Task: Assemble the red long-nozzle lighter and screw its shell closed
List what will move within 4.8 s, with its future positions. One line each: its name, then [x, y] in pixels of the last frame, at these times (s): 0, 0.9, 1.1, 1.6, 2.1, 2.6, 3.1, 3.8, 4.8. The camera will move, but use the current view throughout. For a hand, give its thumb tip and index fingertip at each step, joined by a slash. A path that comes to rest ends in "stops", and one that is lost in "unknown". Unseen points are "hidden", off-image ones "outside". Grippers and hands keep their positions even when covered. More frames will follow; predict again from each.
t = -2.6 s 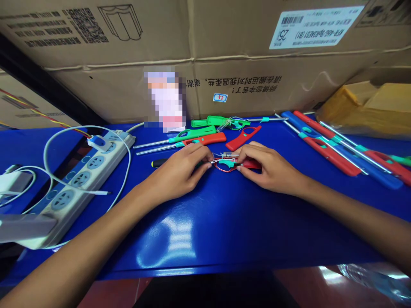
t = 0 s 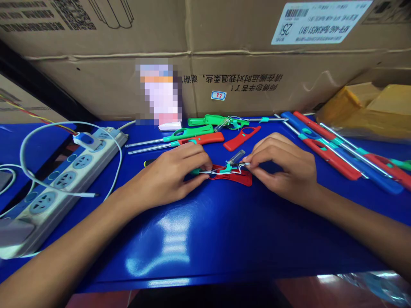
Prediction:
red lighter shell half: [232, 176] [232, 176] [232, 176] [232, 176] [232, 176] [232, 176] [232, 176] [232, 176] [227, 183]
metal lighter nozzle with wires and igniter: [209, 173] [208, 171] [209, 171] [208, 170] [209, 173] [209, 174] [206, 164] [206, 158] [204, 162]
left hand: [206, 172]/[210, 175] [206, 173]/[210, 173] [205, 173]/[210, 173] [205, 172]/[209, 172] [208, 174]/[212, 175] [209, 174]/[213, 177] [204, 165]/[209, 166] [202, 159]/[207, 159] [206, 166]/[209, 162]
right hand: [248, 161]/[250, 172] [240, 164]/[244, 160] [238, 166]/[243, 161] [240, 164]/[247, 161] [247, 165]/[250, 173] [246, 169]/[246, 177] [241, 167]/[243, 165] [250, 156]/[238, 155] [243, 191]/[241, 176]

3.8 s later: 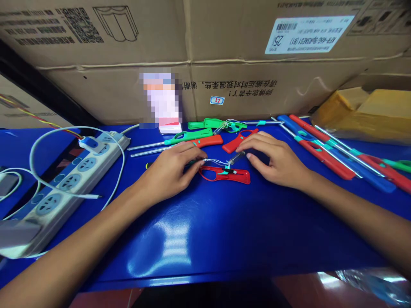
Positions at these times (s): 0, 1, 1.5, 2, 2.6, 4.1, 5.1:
red lighter shell half: [227, 175] [226, 183] [228, 181] [220, 186] [225, 184] stops
metal lighter nozzle with wires and igniter: [205, 160] [203, 165] [201, 168] [197, 172] [196, 172] [213, 175] [199, 186]
left hand: [202, 161]/[207, 161] [205, 168]/[208, 164] [198, 170]/[202, 168] [197, 171]/[203, 167] [196, 172]/[202, 170] [214, 161]/[217, 164] [211, 184]/[214, 185]
right hand: [247, 157]/[236, 157] [241, 191]/[239, 177] [237, 182]/[236, 172] [233, 175]/[235, 171] [246, 155]/[236, 155] [237, 163]/[227, 160] [233, 177]/[231, 177]

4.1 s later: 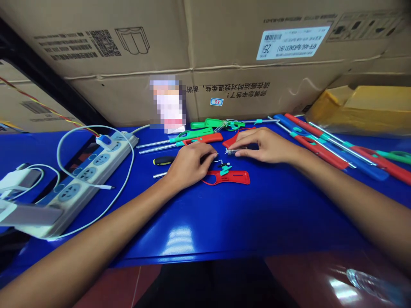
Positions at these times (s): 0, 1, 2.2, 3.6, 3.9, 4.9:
red lighter shell half: [227, 177] [228, 177] [228, 182] [226, 185] stops
metal lighter nozzle with wires and igniter: [213, 161] [202, 167] stops
left hand: [215, 154]/[217, 157] [213, 174]/[215, 176] [214, 179]/[222, 180] [209, 164]/[209, 155] [214, 171]/[211, 157] [216, 171]/[212, 150]
right hand: [235, 155]/[226, 153] [233, 168]/[231, 168] [227, 178]/[231, 172] [223, 159]/[214, 151] [214, 177]/[210, 155] [215, 177]/[212, 150]

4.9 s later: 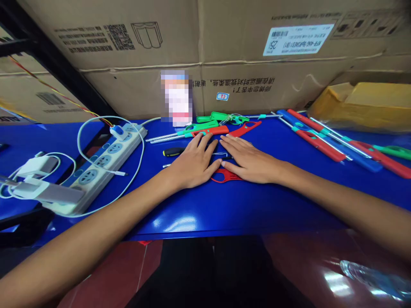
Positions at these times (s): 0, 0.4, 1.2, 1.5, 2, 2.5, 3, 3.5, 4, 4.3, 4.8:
metal lighter nozzle with wires and igniter: [217, 154] [217, 154] [219, 154] [224, 154] [224, 154] [224, 154] [206, 152] [204, 153] [204, 154] [204, 156] [202, 157]
teal lighter trigger: [238, 157] [238, 157] [238, 156] [235, 155] [228, 155] [227, 162] [234, 160] [238, 159] [241, 157] stops
left hand: [221, 161]/[218, 142] [216, 149]/[219, 147] [220, 156]/[221, 156] [224, 156]/[227, 155] [224, 158]/[226, 155] [220, 164]/[223, 164] [211, 157]/[211, 153] [203, 159]/[202, 156] [203, 158]/[203, 156] [200, 159]/[202, 158] [197, 162]/[198, 160]
right hand: [220, 166]/[218, 142] [236, 142]/[227, 141] [243, 155]/[238, 156] [242, 155]/[236, 153] [236, 155]/[233, 150] [238, 153]/[234, 154] [240, 162]/[239, 160] [241, 178]/[239, 165] [239, 175]/[241, 166] [231, 159]/[232, 156] [233, 160]/[230, 162]

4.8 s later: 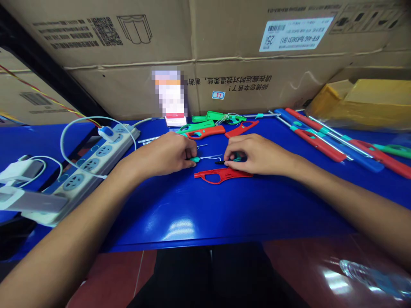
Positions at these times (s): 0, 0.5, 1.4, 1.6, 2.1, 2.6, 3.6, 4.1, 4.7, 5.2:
red lighter shell half: [224, 175] [224, 175] [219, 174] [218, 172] [218, 163] [219, 164] [217, 164] [217, 165] [218, 165] [222, 164]
left hand: [192, 164]/[193, 162] [182, 168]/[185, 165] [197, 165]/[196, 170] [196, 162]/[195, 167] [199, 158]/[198, 162] [197, 160]/[200, 163] [193, 163]/[197, 166] [194, 164]/[198, 166] [196, 162]/[199, 165] [198, 161]/[205, 162]
right hand: [229, 162]/[226, 164] [229, 170]/[229, 172] [231, 171]/[229, 172] [230, 167]/[227, 169] [228, 161]/[226, 162] [231, 162]/[227, 164] [225, 164]/[223, 166] [228, 165]/[221, 164] [229, 166]/[222, 167] [225, 154]/[219, 155]

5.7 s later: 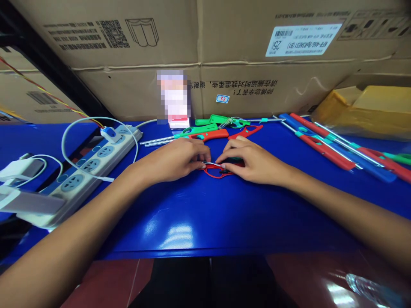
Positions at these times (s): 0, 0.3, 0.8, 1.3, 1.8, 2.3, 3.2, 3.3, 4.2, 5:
metal lighter nozzle with wires and igniter: [208, 163] [208, 164] [208, 165] [212, 168] [212, 168] [210, 168] [211, 169] [211, 169] [215, 168] [215, 167]
left hand: [203, 164]/[210, 165] [204, 165]/[208, 167] [205, 166]/[209, 167] [207, 168]/[209, 170] [205, 169]/[207, 171] [202, 169]/[206, 172] [204, 170]/[208, 174] [204, 169]/[207, 174] [208, 171]/[213, 176] [210, 171]/[213, 174]
right hand: [223, 165]/[216, 166] [222, 166]/[217, 168] [221, 163]/[221, 165] [225, 162]/[221, 165] [223, 173]/[221, 172] stops

